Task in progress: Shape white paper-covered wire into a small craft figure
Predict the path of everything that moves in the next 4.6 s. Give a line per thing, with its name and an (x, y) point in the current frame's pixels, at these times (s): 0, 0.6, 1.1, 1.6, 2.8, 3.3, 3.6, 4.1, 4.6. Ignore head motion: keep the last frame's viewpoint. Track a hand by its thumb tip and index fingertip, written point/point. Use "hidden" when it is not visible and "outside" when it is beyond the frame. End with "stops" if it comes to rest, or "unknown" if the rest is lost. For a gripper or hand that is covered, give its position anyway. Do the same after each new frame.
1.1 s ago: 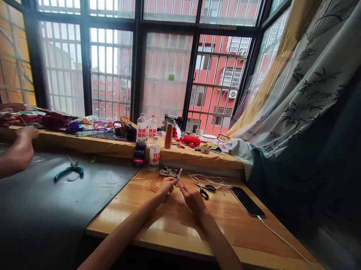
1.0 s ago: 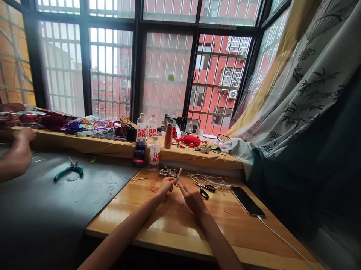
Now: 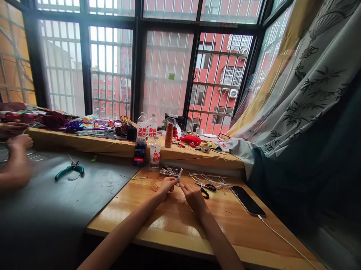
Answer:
white paper-covered wire piece: (179, 175) (180, 177) (181, 178) (186, 177) (188, 182) (187, 182) (182, 181) (183, 183) (183, 185)
right hand: (185, 188)/(179, 183) (185, 188)/(182, 185) (185, 190)/(180, 189) (182, 187)/(181, 192) (184, 185)/(186, 190) (184, 186)/(185, 189) (182, 184)/(182, 190) (186, 182)/(187, 188) (185, 188)/(183, 192)

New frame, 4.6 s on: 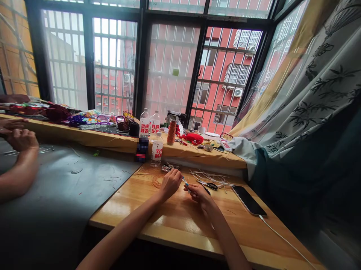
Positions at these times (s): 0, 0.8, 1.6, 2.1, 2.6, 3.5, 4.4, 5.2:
left hand: (182, 177)/(182, 179) (186, 177)/(184, 177) (185, 176)/(188, 177) (186, 177)/(185, 181) (186, 177)/(188, 179) (187, 179)/(189, 181) (187, 182)/(186, 183) (188, 181)/(189, 185)

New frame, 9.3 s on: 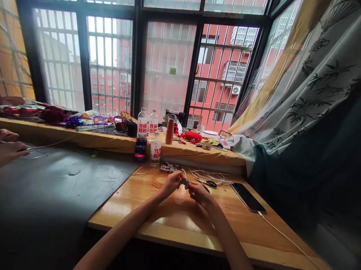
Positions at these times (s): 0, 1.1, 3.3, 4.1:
white paper-covered wire piece: (184, 176) (185, 182) (181, 189) (183, 195)
right hand: (187, 184)/(187, 186) (186, 183)/(185, 185) (186, 183)/(186, 187) (189, 192)/(183, 179)

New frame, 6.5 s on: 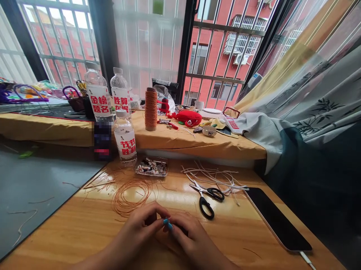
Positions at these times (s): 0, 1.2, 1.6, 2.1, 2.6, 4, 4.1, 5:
left hand: (166, 221)/(169, 222) (167, 218)/(163, 223) (166, 217)/(162, 223) (164, 213)/(165, 219) (165, 219)/(167, 224) (167, 224)/(163, 232) (168, 225)/(163, 231) (164, 228)/(161, 233)
right hand: (167, 227)/(158, 228) (169, 227)/(162, 225) (169, 224)/(163, 231) (171, 221)/(165, 227) (169, 225)/(163, 231) (168, 225)/(160, 228) (168, 225)/(160, 228) (166, 230)/(160, 238)

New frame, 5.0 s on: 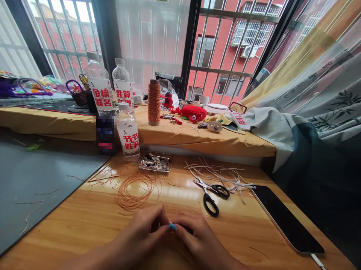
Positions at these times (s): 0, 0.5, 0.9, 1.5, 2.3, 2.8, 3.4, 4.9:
white paper-covered wire piece: hidden hidden hidden (190, 250) (173, 224) hidden hidden hidden
left hand: (168, 224)/(165, 229) (169, 218)/(167, 225) (166, 218)/(162, 226) (166, 231)/(167, 236) (168, 224)/(171, 228) (170, 226)/(171, 229) (164, 228)/(163, 235) (167, 225)/(169, 228)
right hand: (170, 226)/(164, 233) (174, 220)/(165, 222) (171, 227)/(161, 224) (172, 223)/(164, 228) (174, 217)/(172, 233) (172, 221)/(169, 237) (169, 227)/(164, 240) (172, 222)/(164, 226)

